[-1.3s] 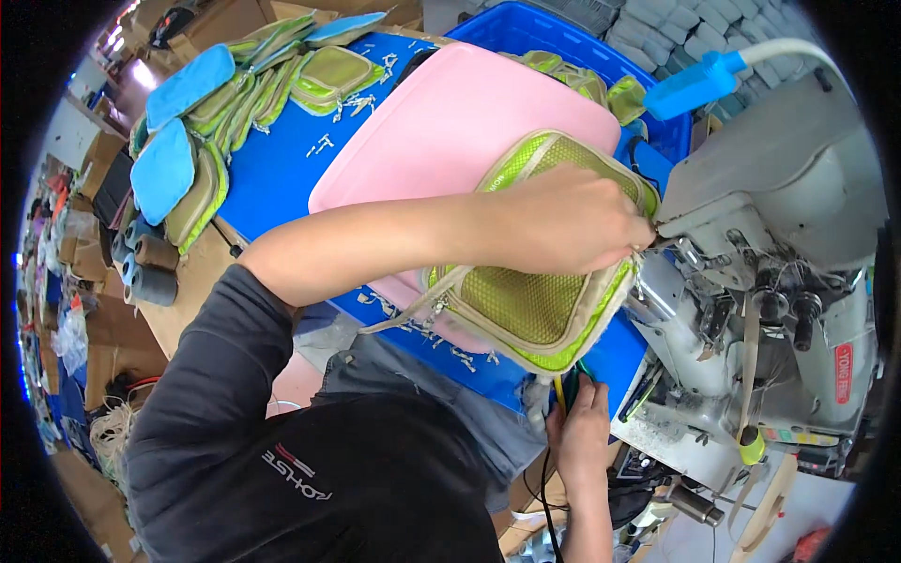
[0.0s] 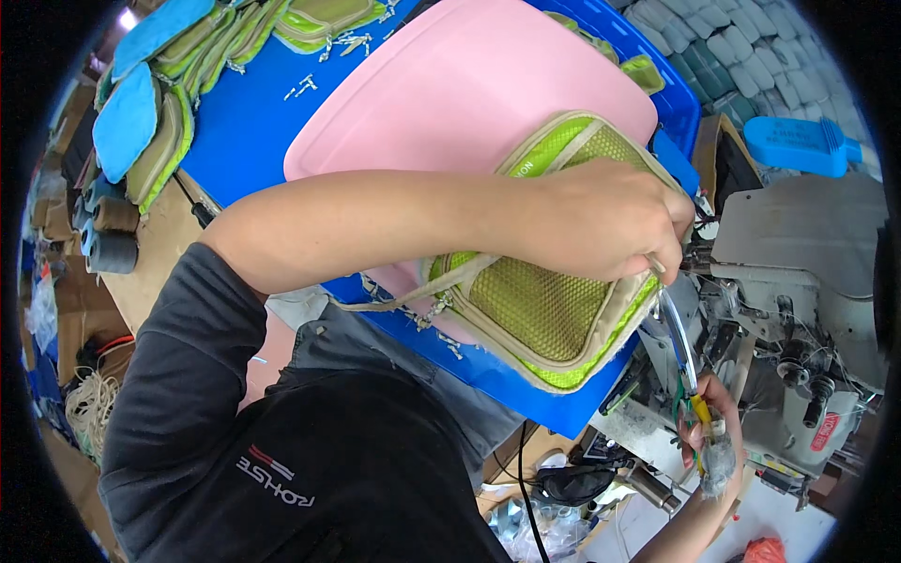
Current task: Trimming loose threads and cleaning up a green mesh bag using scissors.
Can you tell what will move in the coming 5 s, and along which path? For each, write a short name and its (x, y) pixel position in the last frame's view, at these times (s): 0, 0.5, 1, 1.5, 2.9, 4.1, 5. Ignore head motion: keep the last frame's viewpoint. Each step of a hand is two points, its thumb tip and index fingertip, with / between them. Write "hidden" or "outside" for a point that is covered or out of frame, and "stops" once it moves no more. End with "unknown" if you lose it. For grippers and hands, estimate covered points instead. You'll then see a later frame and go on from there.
yellow and green handled scissors: (693, 390) (696, 379) (682, 376) (595, 401) (569, 382) stops
left hand: (644, 266)/(661, 277) (643, 265)/(661, 277) (640, 261)/(662, 277) (650, 264)/(655, 249) (634, 281)/(651, 270) (653, 273)/(650, 246) (639, 263)/(612, 250)
right hand: (676, 427)/(694, 404) (677, 419)/(696, 395) (657, 415)/(675, 374) (586, 434)/(603, 413) (626, 317)/(635, 318) (645, 295)/(622, 287) (644, 282)/(623, 298)

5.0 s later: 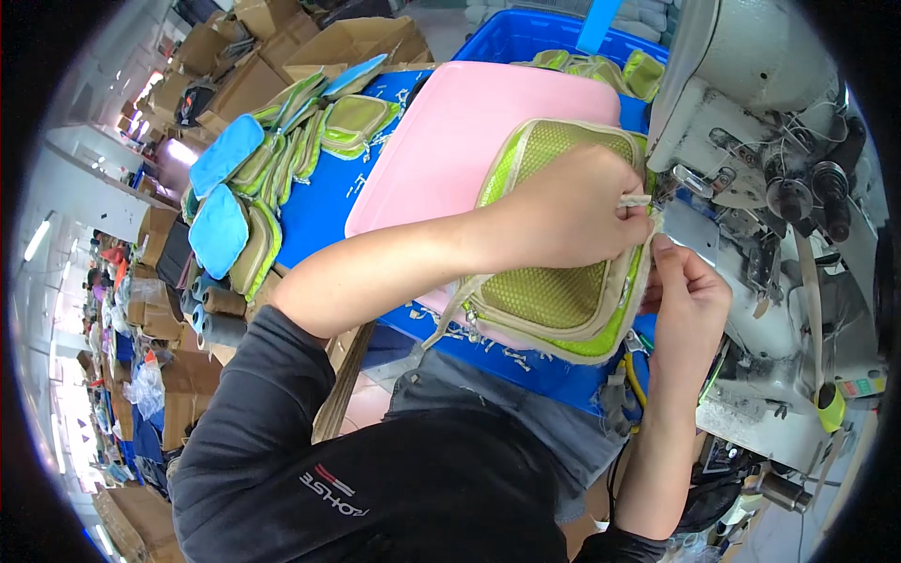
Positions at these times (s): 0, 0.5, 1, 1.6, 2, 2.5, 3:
green mesh bag: (563, 242) (562, 242) (563, 242) (564, 238) (570, 222) (575, 201) (577, 175)
left hand: (641, 221)/(615, 221) (632, 233)/(637, 228) (611, 263)/(648, 247) (607, 266)/(640, 239) (618, 253)/(645, 228) (602, 289)/(623, 235) (628, 256)/(641, 215)
right hand: (659, 238)/(647, 262) (653, 241)/(643, 259) (654, 252)/(647, 264) (641, 274)/(636, 259) (655, 256)/(650, 241) (656, 267)/(638, 290) (668, 345)/(659, 349)

